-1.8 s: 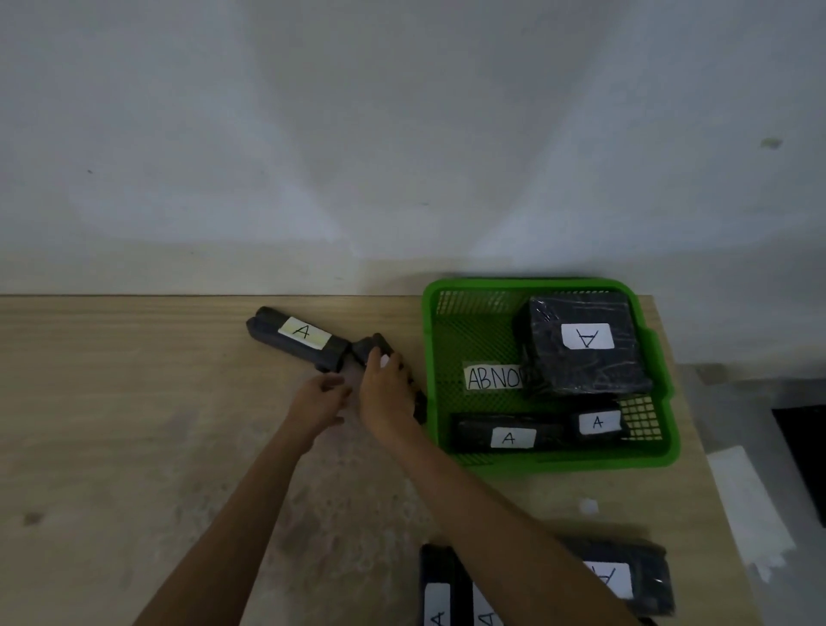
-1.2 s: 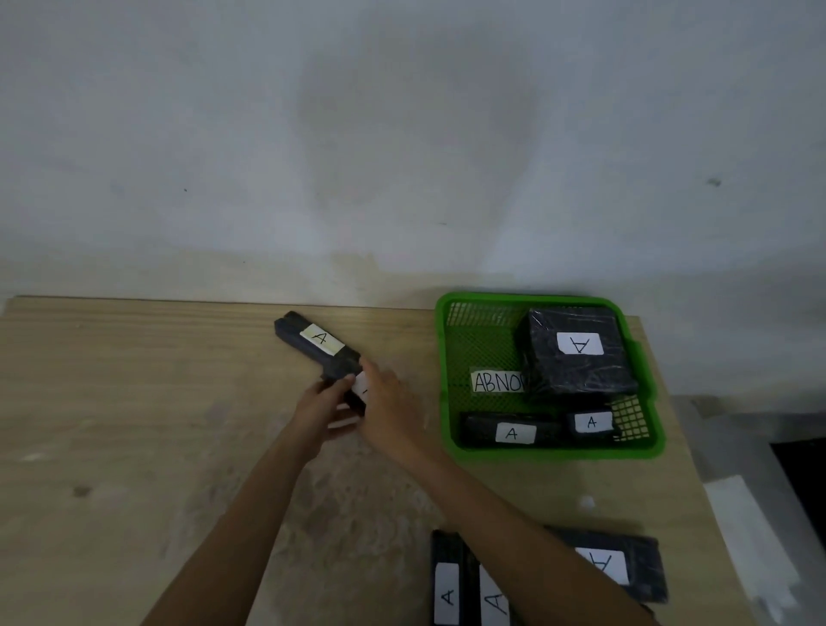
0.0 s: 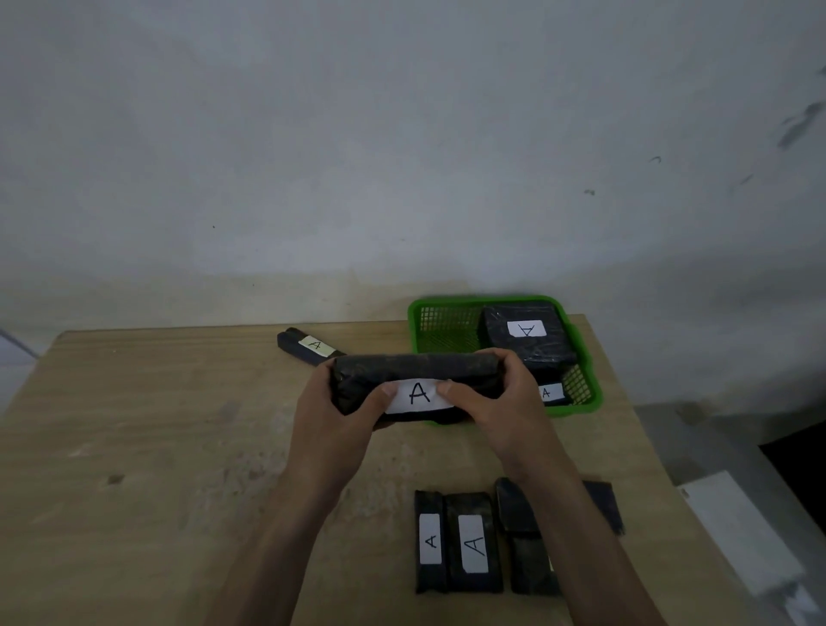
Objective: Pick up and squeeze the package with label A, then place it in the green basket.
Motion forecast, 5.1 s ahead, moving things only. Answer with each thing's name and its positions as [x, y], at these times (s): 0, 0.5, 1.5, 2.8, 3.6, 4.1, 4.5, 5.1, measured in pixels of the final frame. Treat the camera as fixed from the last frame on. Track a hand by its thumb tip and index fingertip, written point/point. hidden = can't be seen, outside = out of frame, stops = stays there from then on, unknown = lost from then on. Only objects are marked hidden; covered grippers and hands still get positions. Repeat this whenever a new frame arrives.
long black package with white A label: [417, 386] [428, 392] [430, 366] [440, 364] [430, 376] [430, 390] [426, 402] [419, 387]
left hand: [387, 379]/[372, 361] [406, 388]/[375, 348] [417, 362]/[379, 353] [426, 370]/[388, 337] [388, 361]/[385, 351] [406, 386]/[393, 344] [398, 389]/[398, 368] [400, 371]/[372, 366]
right hand: [438, 382]/[463, 358] [447, 400]/[468, 348] [450, 357]/[476, 326] [457, 375]/[485, 327] [473, 363]/[477, 343] [462, 384]/[464, 358] [443, 397]/[443, 373] [439, 380]/[453, 346]

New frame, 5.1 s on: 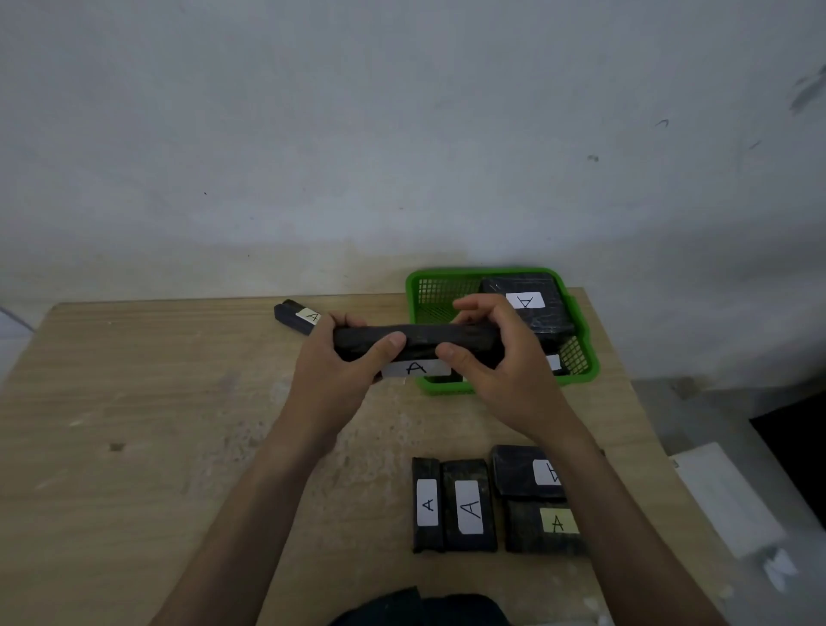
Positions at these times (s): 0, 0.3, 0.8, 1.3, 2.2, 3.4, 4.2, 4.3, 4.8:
left hand: [397, 334]/[369, 329] [398, 334]/[369, 323] [400, 339]/[376, 339] [372, 318]/[361, 307] [388, 337]/[378, 335] [394, 348]/[366, 327] [392, 350]/[358, 337] [389, 350]/[362, 330] [391, 352]/[369, 334]
right hand: [437, 343]/[451, 309] [432, 344]/[454, 339] [432, 341]/[461, 337] [446, 335]/[449, 311] [442, 342]/[455, 343] [436, 365]/[463, 346] [432, 359]/[468, 349] [434, 361]/[469, 343] [438, 361]/[444, 350]

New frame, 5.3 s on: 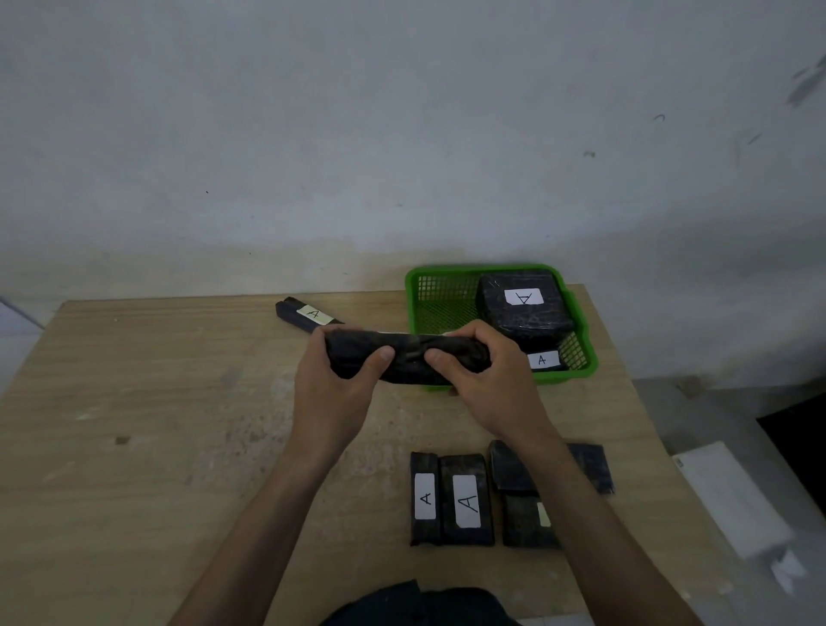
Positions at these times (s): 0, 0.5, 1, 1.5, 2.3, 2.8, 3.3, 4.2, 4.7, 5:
long black package with white A label: [408, 356] [407, 371] [408, 364] [431, 386] [417, 379] [418, 376] [424, 381] [415, 386] [400, 358] [409, 363]
left hand: [385, 345]/[364, 332] [388, 358]/[362, 354] [388, 357]/[364, 352] [411, 409]/[405, 362] [437, 405]/[437, 339] [419, 395]/[430, 348] [427, 399]/[444, 360] [441, 408]/[438, 359] [437, 377]/[406, 307] [404, 355]/[393, 299]
right hand: [427, 351]/[443, 351] [423, 362]/[445, 360] [426, 360]/[445, 346] [432, 400]/[443, 350] [400, 417]/[416, 343] [405, 390]/[429, 360] [416, 391]/[420, 352] [423, 394]/[413, 355] [428, 355]/[428, 329] [414, 361]/[421, 321]

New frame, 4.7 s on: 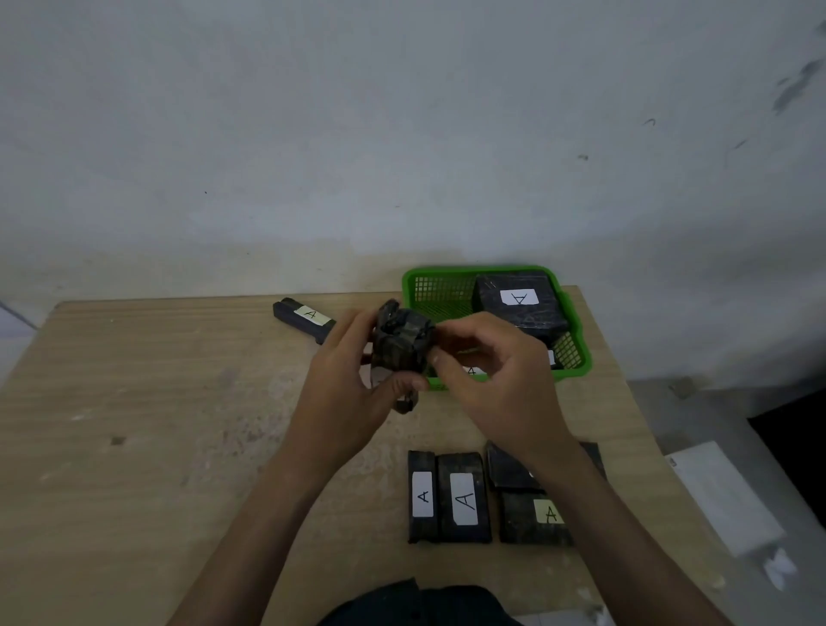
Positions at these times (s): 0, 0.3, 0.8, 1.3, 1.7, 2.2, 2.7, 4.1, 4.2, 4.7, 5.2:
long black package with white A label: [401, 352] [411, 357] [415, 354] [418, 358] [413, 367] [425, 347] [417, 381] [436, 383] [444, 385] [429, 379] [442, 344]
left hand: [438, 370]/[408, 303] [406, 349]/[395, 295] [412, 353]/[406, 317] [414, 351]/[410, 335] [417, 350]/[416, 326] [377, 369]/[367, 318] [434, 389]/[425, 336] [427, 392]/[428, 351] [423, 377]/[429, 335] [431, 372]/[423, 324] [450, 383]/[433, 334]
right hand: [429, 349]/[429, 324] [416, 355]/[423, 316] [420, 358]/[425, 328] [424, 355]/[432, 341] [429, 348]/[433, 343] [489, 348]/[495, 316] [425, 395]/[427, 343] [446, 364]/[436, 326] [453, 352]/[448, 312] [414, 374]/[422, 340] [442, 316]/[464, 299]

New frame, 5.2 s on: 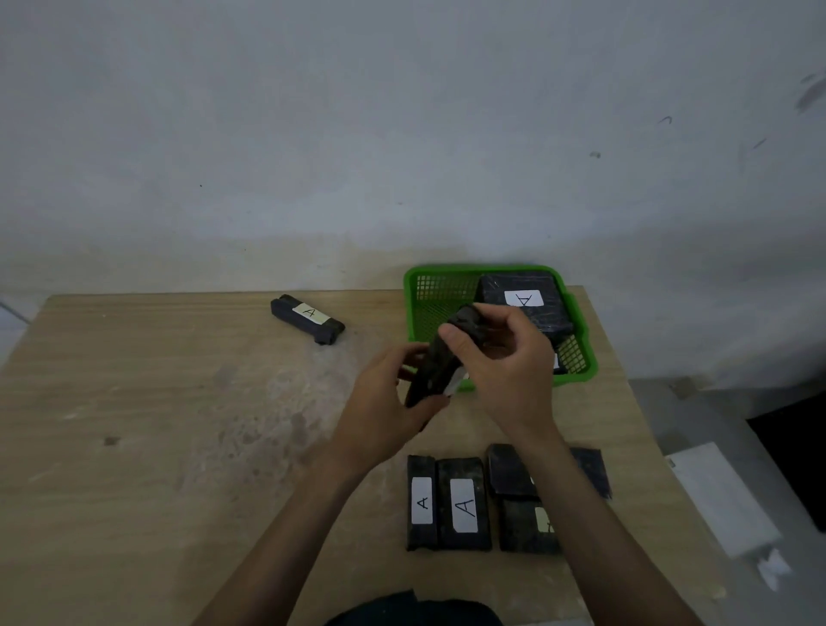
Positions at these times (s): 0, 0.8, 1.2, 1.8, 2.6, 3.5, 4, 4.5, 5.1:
long black package with white A label: [444, 358] [464, 292] [467, 312] [461, 305] stops
long black package with yellowish A label: [307, 319] [307, 319] [307, 319] [306, 315] [314, 320] [401, 347] [407, 336] [402, 335] [402, 342]
left hand: [451, 396]/[434, 344] [466, 307]/[453, 302] [453, 327]/[455, 333] [340, 291]/[341, 287] [297, 294]/[278, 294] [391, 341]/[356, 325] [392, 333]/[363, 324] [384, 334]/[359, 336] [385, 347]/[360, 307]
right hand: [444, 328]/[467, 309] [472, 299]/[477, 280] [491, 303]/[491, 289] [356, 279]/[353, 272] [333, 320]/[338, 297] [421, 344]/[441, 322] [429, 336]/[457, 304] [429, 327]/[441, 312] [417, 352]/[440, 323]

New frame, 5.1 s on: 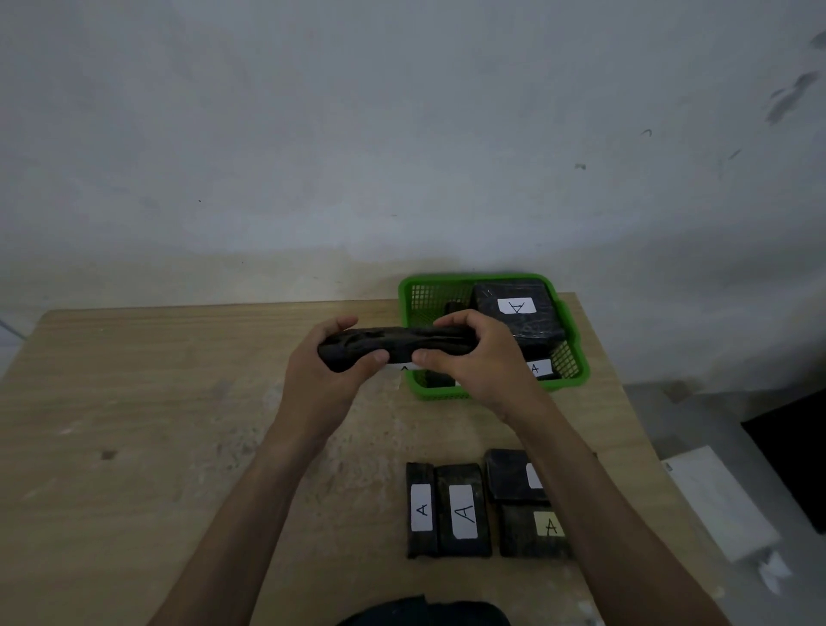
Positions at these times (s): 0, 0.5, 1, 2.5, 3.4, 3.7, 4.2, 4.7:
long black package with yellowish A label: [398, 347] [401, 349] [406, 340] [399, 358] [400, 364] [403, 363] [414, 373] [426, 385]
left hand: [381, 350]/[357, 312] [383, 350]/[357, 321] [389, 351]/[366, 313] [372, 343]/[355, 333] [386, 363]/[367, 346] [385, 363]/[367, 352] [386, 369]/[374, 360] [427, 398]/[426, 344]
right hand: [412, 354]/[433, 326] [416, 353]/[435, 330] [421, 348]/[441, 305] [417, 352]/[436, 337] [413, 362]/[433, 348] [414, 362]/[433, 348] [422, 370]/[449, 343] [410, 394]/[421, 336]

